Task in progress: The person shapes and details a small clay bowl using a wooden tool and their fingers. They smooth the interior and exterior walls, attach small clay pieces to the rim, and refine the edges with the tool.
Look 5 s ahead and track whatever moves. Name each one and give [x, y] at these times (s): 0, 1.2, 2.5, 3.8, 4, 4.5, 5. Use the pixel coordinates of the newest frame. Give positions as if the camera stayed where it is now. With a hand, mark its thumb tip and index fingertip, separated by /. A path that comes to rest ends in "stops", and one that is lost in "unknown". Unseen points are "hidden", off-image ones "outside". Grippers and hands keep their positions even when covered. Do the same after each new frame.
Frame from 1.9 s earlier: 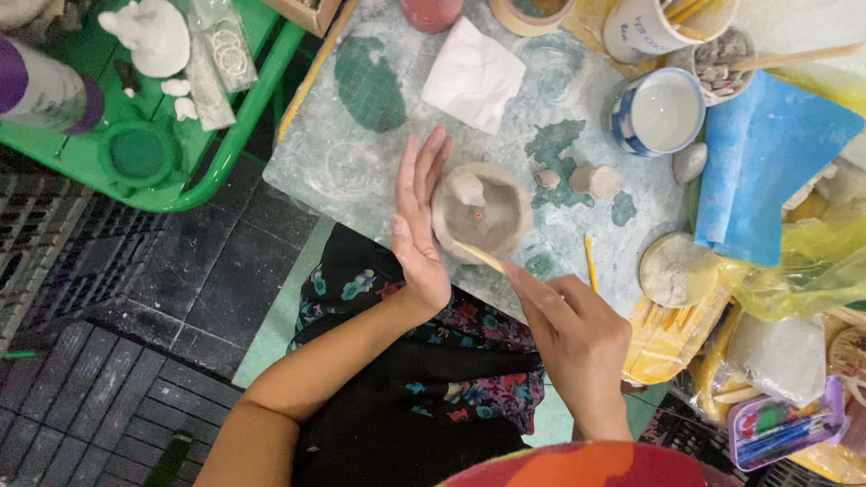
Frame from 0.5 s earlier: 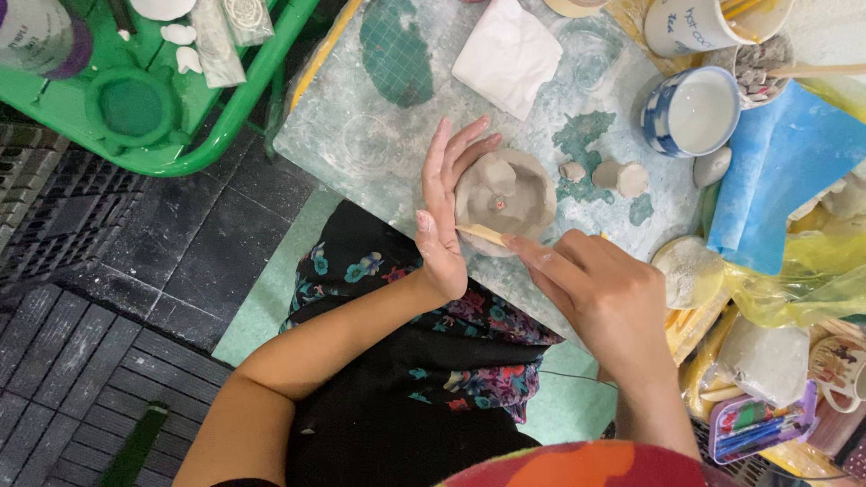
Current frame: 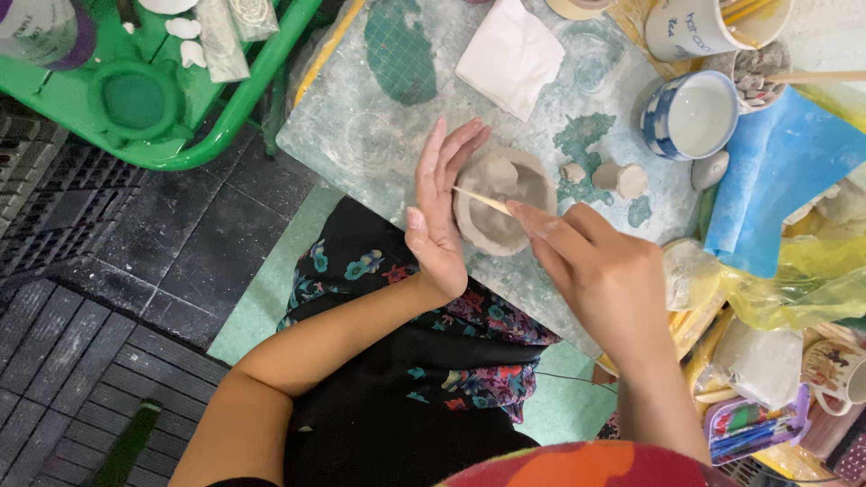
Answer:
wooden clay modeling tool: [511, 211] [549, 251] [520, 225] [583, 263] [566, 271] [553, 282] [542, 285]
left hand: [409, 206]/[440, 123] [410, 205]/[450, 123] [405, 206]/[446, 124] [530, 255]/[475, 171] [526, 250]/[484, 162] [523, 255]/[486, 168] [528, 257]/[486, 157]
right hand: [532, 239]/[516, 207] [583, 269]/[559, 240] [541, 234]/[515, 218] [591, 280]/[602, 261] [571, 292]/[576, 267] [551, 308]/[550, 279] [551, 312]/[548, 279]

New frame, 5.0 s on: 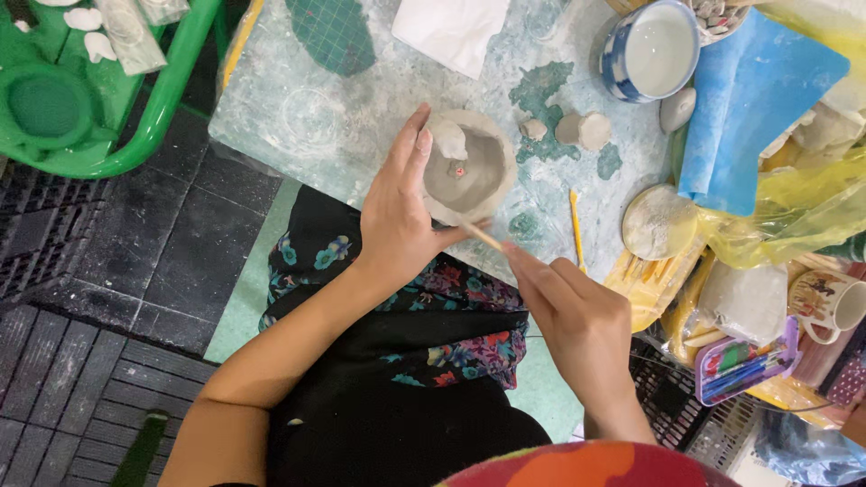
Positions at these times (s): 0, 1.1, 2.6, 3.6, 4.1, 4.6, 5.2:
wooden clay modeling tool: [509, 252] [559, 279] [504, 296] [492, 273] [472, 284] stops
left hand: [494, 224]/[425, 123] [470, 242]/[471, 225] [471, 223]/[459, 206] [474, 224]/[461, 207] [462, 226]/[463, 209] [473, 232]/[465, 208] [469, 227]/[469, 209]
right hand: [521, 278]/[513, 245] [566, 286]/[564, 271] [509, 290]/[513, 285] [493, 263]/[496, 266] [476, 277]/[477, 277] [469, 286]/[468, 288] [479, 280]/[479, 284]

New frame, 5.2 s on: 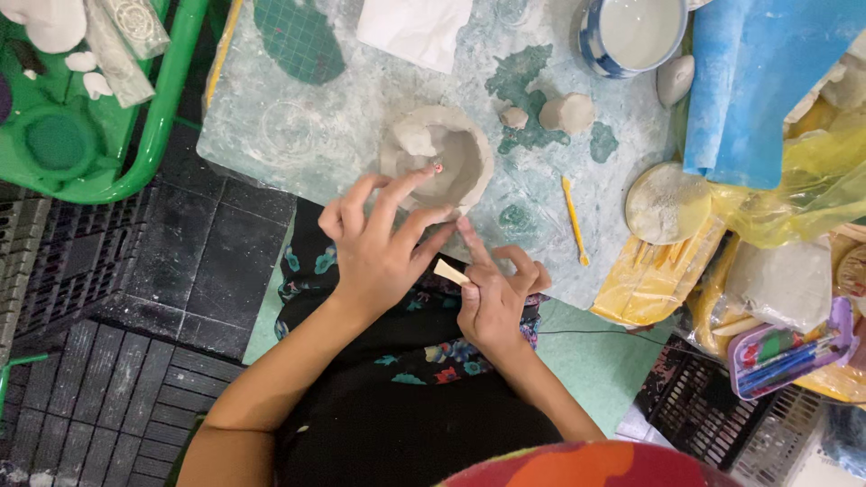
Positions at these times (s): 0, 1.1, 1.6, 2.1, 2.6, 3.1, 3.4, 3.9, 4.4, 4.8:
wooden clay modeling tool: [464, 280] [469, 262] [455, 282] [465, 271] [464, 268] [461, 258] [457, 255] [502, 245] [512, 232] [522, 214]
left hand: [450, 220]/[445, 203] [456, 218]/[398, 212] [460, 213]/[401, 216] [458, 214]/[404, 219] [457, 215]/[404, 217] [460, 216]/[401, 217] [460, 215]/[402, 218] [462, 214]/[405, 205] stops
right hand: [469, 274]/[472, 277] [472, 247]/[488, 254] [461, 274]/[472, 277] [462, 260]/[473, 269] [470, 261]/[480, 265] [470, 246]/[482, 252] [464, 247]/[481, 244] [509, 251]/[510, 233] [524, 233]/[520, 210] [531, 223]/[529, 198]

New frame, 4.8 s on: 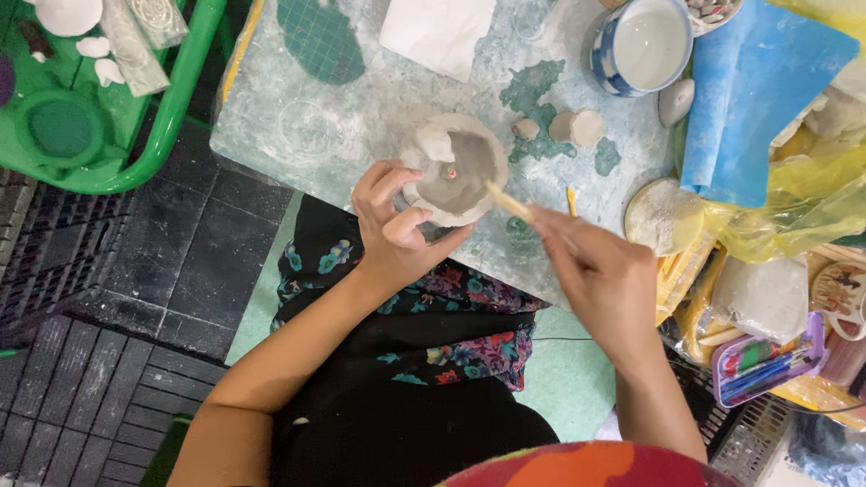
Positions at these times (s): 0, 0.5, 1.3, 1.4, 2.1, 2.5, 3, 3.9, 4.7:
wooden clay modeling tool: [536, 219] [516, 222] [517, 179] [508, 176] [539, 153] [537, 197] [544, 195] [534, 144] [531, 149]
left hand: [472, 213]/[423, 208] [477, 212]/[426, 195] [475, 216]/[429, 199] [475, 215]/[430, 199] [478, 220]/[412, 186] [372, 180]/[375, 104] [453, 39]/[509, 110] [415, 37]/[488, 83] [389, 88]/[465, 89]
right hand: [544, 229]/[544, 205] [525, 216]/[521, 197] [509, 173]/[526, 169] [519, 172]/[535, 166] [551, 172]/[539, 152] [549, 212]/[541, 188] [549, 212]/[545, 193] [547, 167]/[538, 145] [545, 164]/[537, 144]

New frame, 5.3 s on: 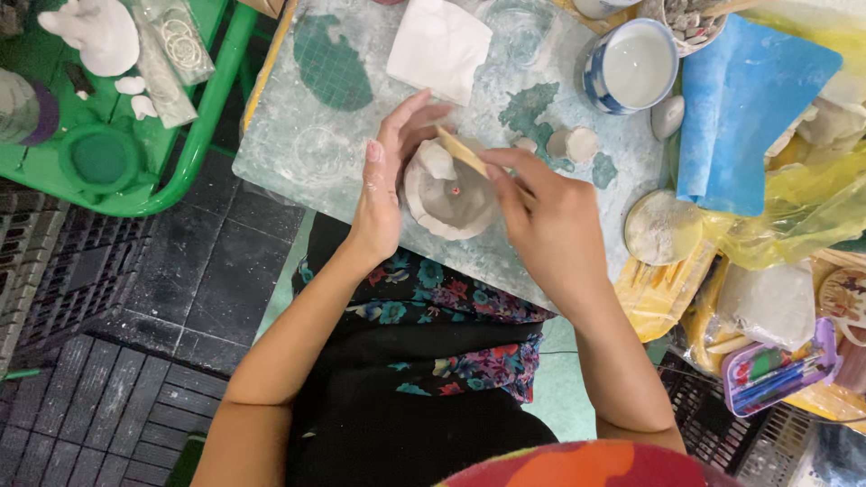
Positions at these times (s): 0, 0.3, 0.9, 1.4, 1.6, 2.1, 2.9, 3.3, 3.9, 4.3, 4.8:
wooden clay modeling tool: [495, 174] [521, 174] [526, 191] [486, 175] [483, 169] [467, 174] [536, 171] [505, 184] [491, 214] [472, 198] [497, 211]
left hand: [373, 144]/[428, 92] [377, 149]/[419, 89] [378, 147]/[423, 92] [381, 120]/[466, 96] [378, 120]/[461, 96] [380, 124]/[456, 94] [383, 126]/[449, 86] [385, 128]/[458, 92] stops
right hand: [499, 173]/[491, 153] [510, 171]/[506, 158] [524, 197]/[522, 180] [526, 194]/[486, 171] [523, 187]/[478, 161] [517, 200]/[495, 182] [535, 184]/[530, 169] [493, 194]/[500, 173] [519, 237]/[491, 219] [512, 220]/[474, 204] [519, 228]/[490, 206]

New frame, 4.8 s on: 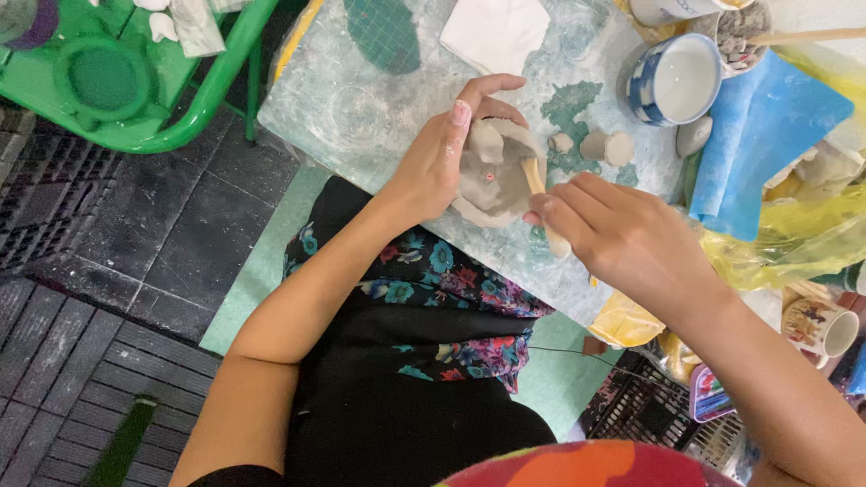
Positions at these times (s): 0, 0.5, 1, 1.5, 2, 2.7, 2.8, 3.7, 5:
wooden clay modeling tool: [545, 208] [545, 187] [554, 193] [580, 202] [586, 275] [613, 309] [614, 310] [641, 362] [594, 248]
left hand: [460, 104]/[521, 79] [452, 155]/[469, 90] [510, 229]/[473, 137] [514, 229]/[466, 143] [540, 280]/[526, 183] [565, 268]/[571, 253] [567, 267]/[572, 254] [588, 334]/[613, 312] [571, 310]/[573, 318]
right hand: [564, 229]/[541, 203] [528, 192]/[542, 189] [547, 174]/[544, 193] [579, 181]/[586, 201] [617, 278]/[600, 271] [630, 315]/[621, 314] [631, 318]/[622, 314] [618, 370]/[637, 365] [569, 318]/[594, 305]

